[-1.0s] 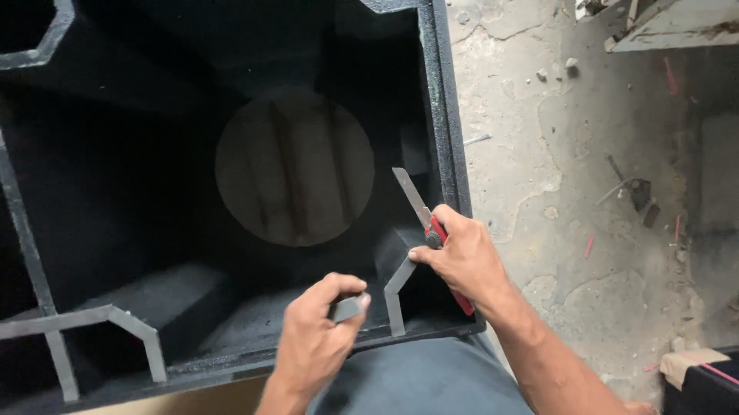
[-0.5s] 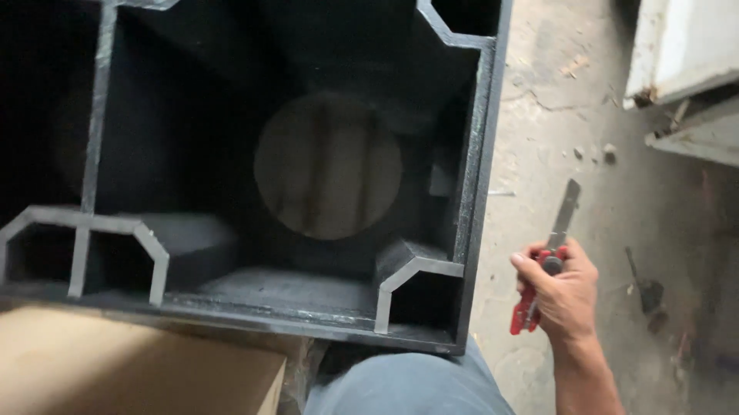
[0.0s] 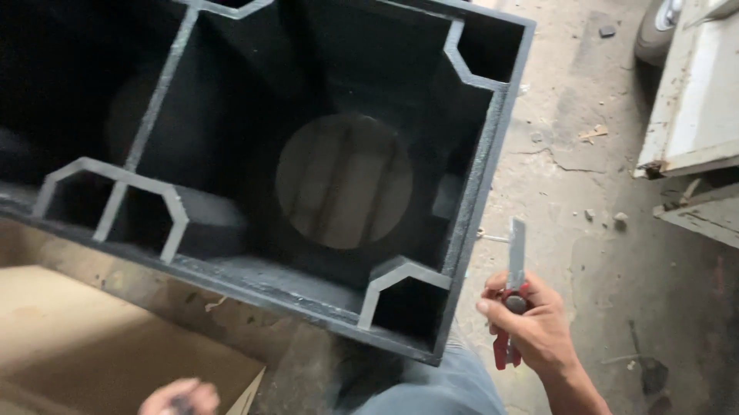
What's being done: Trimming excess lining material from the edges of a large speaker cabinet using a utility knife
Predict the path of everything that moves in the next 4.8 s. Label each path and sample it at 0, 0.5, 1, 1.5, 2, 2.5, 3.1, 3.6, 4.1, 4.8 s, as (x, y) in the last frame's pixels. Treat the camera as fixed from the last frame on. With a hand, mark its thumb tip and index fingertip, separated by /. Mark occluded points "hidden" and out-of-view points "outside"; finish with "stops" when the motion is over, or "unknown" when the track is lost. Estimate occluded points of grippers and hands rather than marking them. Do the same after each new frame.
red utility knife: (514, 297) (531, 289) outside (678, 106) (641, 66) (606, 17) outside outside (509, 26) (499, 1)
gray foam lining strip: (181, 403) (466, 276) (672, 163) (571, 104) (473, 11) (461, 16) (459, 10) (458, 9) (447, 52) (442, 62)
left hand: (195, 379)/(190, 397) (467, 283)/(462, 271) (648, 208)/(651, 198) (547, 72)/(540, 90) (488, 9)/(472, 2) (464, 18)/(456, 4) (460, 13)/outside (459, 9)/outside (468, 32)/(431, 27) (452, 41)/(452, 49)
right hand: (481, 303)/(492, 290) (507, 299)/(496, 272) (725, 112)/(721, 119) (648, 121)/(655, 121) (616, 83)/(620, 83) (584, 36)/(588, 34) (562, 13)/(566, 12) outside (521, 30)/(521, 14) (504, 9)/(492, 20)

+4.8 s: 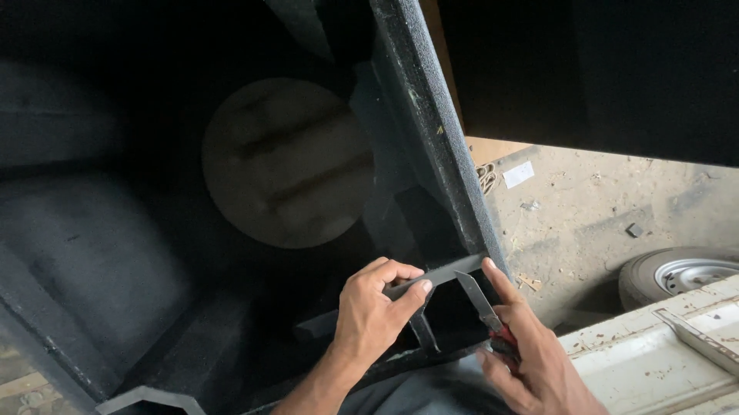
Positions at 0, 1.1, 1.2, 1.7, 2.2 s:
red utility knife: (494, 323) (448, 319) (445, 315) (455, 333) (491, 360)
gray foam lining strip: (395, 292) (404, 284) (404, 285) (397, 286) (415, 341)
left hand: (427, 285)/(423, 283) (423, 286)/(421, 289) (421, 288)/(422, 288) (420, 285)/(421, 289) (413, 360)/(424, 332)
right hand: (478, 354)/(475, 316) (443, 339)/(448, 298) (439, 333)/(444, 292) (450, 354)/(454, 315) (452, 376)/(459, 360)

